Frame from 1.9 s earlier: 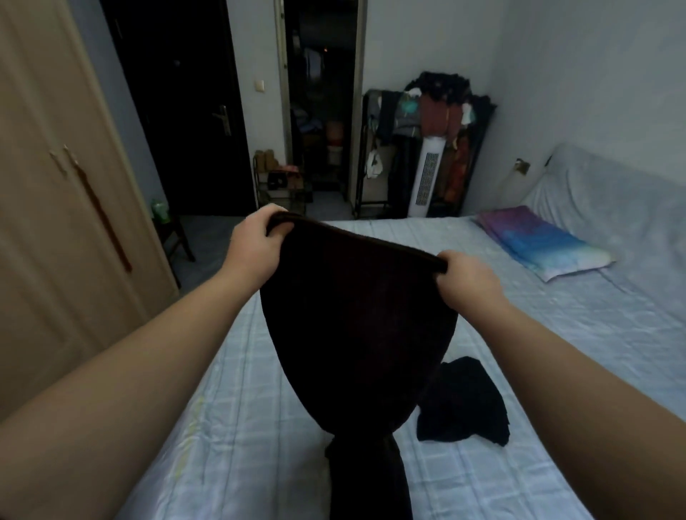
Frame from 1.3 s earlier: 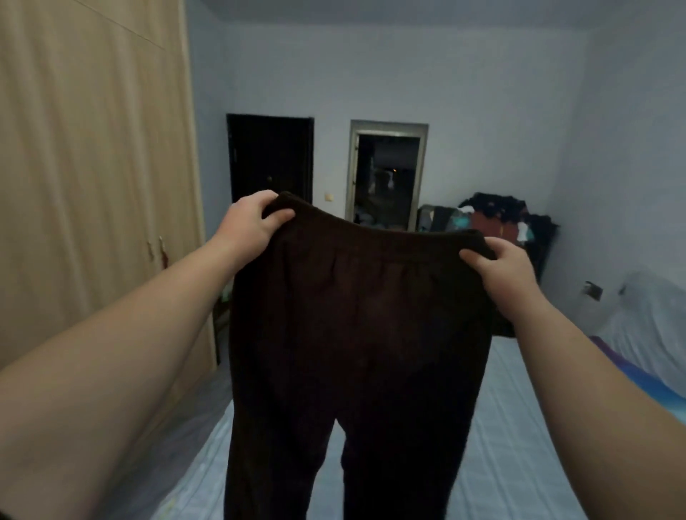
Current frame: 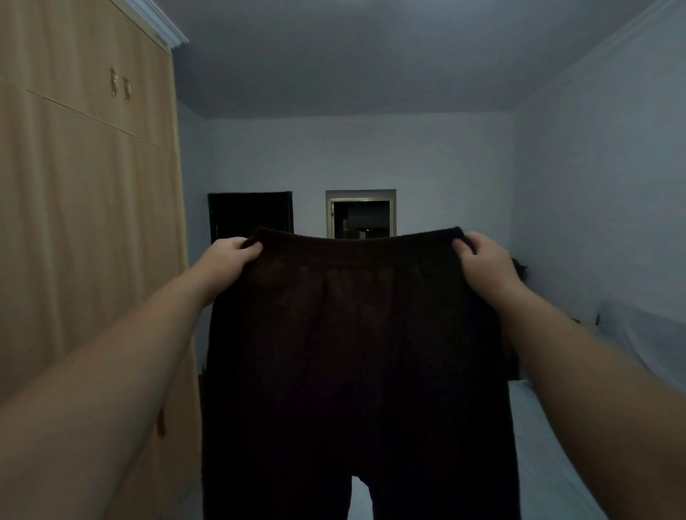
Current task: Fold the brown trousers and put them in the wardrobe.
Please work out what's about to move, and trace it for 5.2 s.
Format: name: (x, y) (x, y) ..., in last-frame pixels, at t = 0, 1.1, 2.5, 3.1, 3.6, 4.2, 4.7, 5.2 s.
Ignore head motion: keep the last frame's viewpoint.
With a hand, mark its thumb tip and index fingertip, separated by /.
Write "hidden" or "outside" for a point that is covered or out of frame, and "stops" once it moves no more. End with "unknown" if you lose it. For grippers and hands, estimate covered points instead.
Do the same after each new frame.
brown trousers: (359, 386) (362, 430) (371, 456) (364, 460) (359, 470) (364, 472) (362, 468) (379, 468)
left hand: (264, 241)/(268, 251) (301, 294)/(310, 300) (381, 377)/(370, 355) (353, 387)/(361, 365) (343, 386)/(346, 366) (359, 398)/(377, 348) (358, 363)/(356, 353) (350, 361)/(351, 353)
right hand: (456, 239)/(453, 246) (405, 321)/(445, 323) (383, 383)/(369, 370) (397, 379)/(379, 361) (411, 396)/(413, 387) (411, 386)/(388, 371) (405, 393)/(398, 377) (422, 393)/(430, 387)

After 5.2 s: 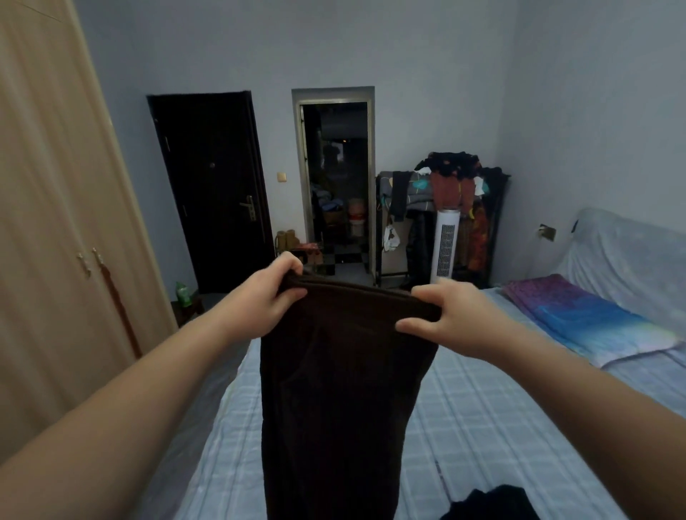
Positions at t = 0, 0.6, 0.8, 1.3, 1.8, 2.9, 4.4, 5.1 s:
brown trousers: (338, 413) (356, 410) (356, 431) outside hidden (323, 480) outside outside
left hand: (303, 289)/(302, 279) (336, 271)/(338, 262) (326, 271)/(329, 250) (201, 197)/(214, 210) unknown
right hand: (392, 324)/(403, 314) (397, 295)/(400, 273) (391, 280)/(392, 271) (388, 209)/(388, 196) unknown

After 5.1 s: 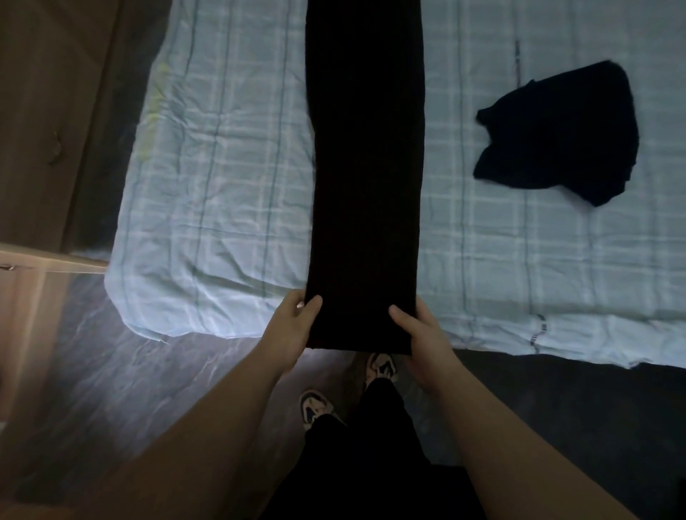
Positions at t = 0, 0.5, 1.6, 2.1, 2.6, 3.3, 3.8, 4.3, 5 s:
brown trousers: (366, 161) (362, 168) (356, 282) (352, 159) outside (368, 1) (359, 59) (360, 61) (364, 82)
left hand: (319, 296)/(322, 302) (318, 335)/(300, 338) (294, 444)/(315, 424) (294, 286)/(290, 225) outside outside outside outside outside
right hand: (387, 309)/(384, 292) (385, 341)/(393, 329) (437, 452)/(426, 426) (459, 308)/(474, 259) outside outside outside outside outside

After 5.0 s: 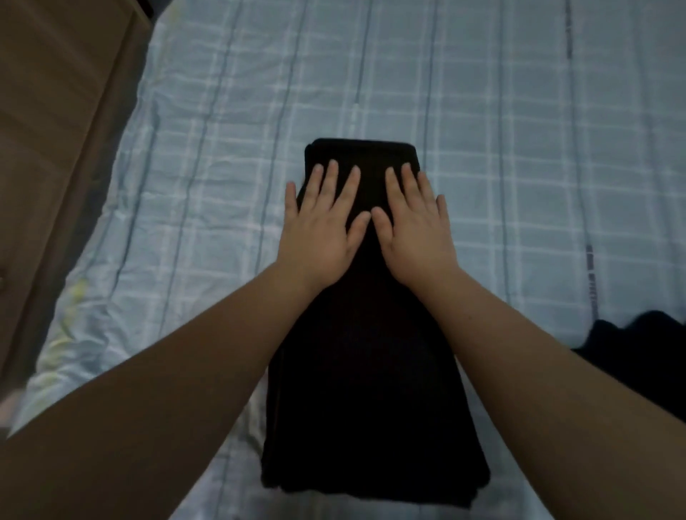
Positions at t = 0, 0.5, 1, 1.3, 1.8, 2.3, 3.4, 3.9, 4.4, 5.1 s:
brown trousers: (367, 332) (362, 321) (364, 324) (363, 326) (367, 338) (361, 462) outside (352, 446) (357, 397) (356, 382)
left hand: (359, 213)/(350, 170) (355, 413)/(344, 357) (355, 419)/(351, 366) (333, 454)/(325, 400) (305, 457)/(282, 436) outside outside (318, 413)/(309, 348) (340, 365)/(328, 308) (335, 343)/(329, 298)
right hand: (379, 209)/(394, 172) (391, 422)/(400, 363) (397, 429)/(404, 372) (401, 465)/(408, 409) (436, 473)/(455, 437) outside outside (391, 421)/(410, 348) (379, 368)/(402, 315) (381, 347)/(393, 305)

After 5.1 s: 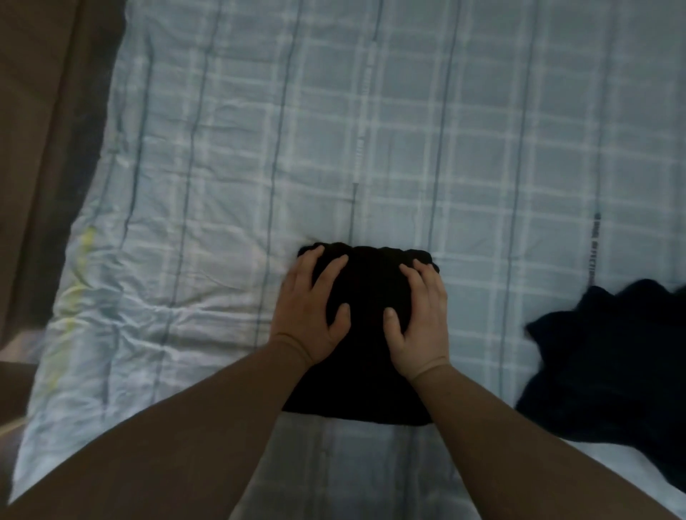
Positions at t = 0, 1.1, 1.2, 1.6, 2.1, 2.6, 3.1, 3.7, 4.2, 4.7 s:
brown trousers: (364, 335) (357, 334) (354, 334) (337, 373) outside hidden hidden hidden hidden hidden
left hand: (346, 299)/(341, 256) (282, 332)/(296, 348) (282, 333)/(294, 350) (233, 434)/(270, 421) unknown
right hand: (389, 304)/(403, 265) (434, 335)/(417, 349) (429, 337)/(415, 353) (432, 405)/(408, 391) unknown

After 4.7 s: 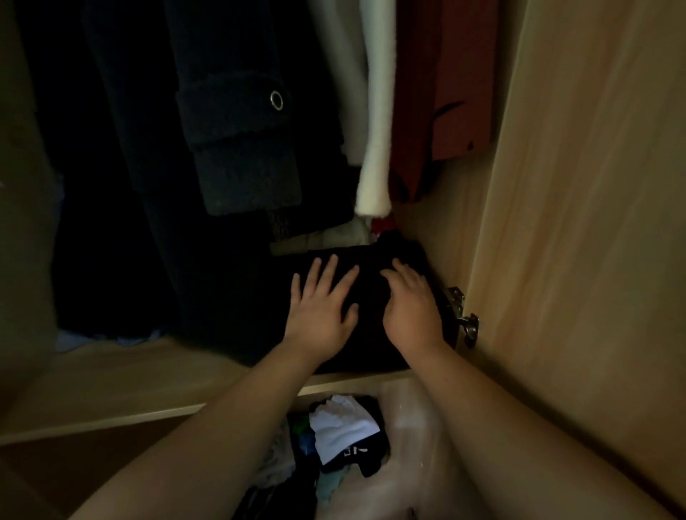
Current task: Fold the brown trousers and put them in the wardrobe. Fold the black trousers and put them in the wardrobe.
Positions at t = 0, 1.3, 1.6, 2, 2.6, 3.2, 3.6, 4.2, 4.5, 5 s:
brown trousers: (362, 306) (364, 296) (384, 319) (384, 319) (384, 319) hidden hidden hidden hidden hidden
left hand: (354, 304)/(352, 264) (361, 307)/(350, 270) (369, 368)/(354, 311) outside unknown
right hand: (392, 295)/(385, 269) (391, 314)/(390, 270) (449, 379)/(447, 304) outside unknown

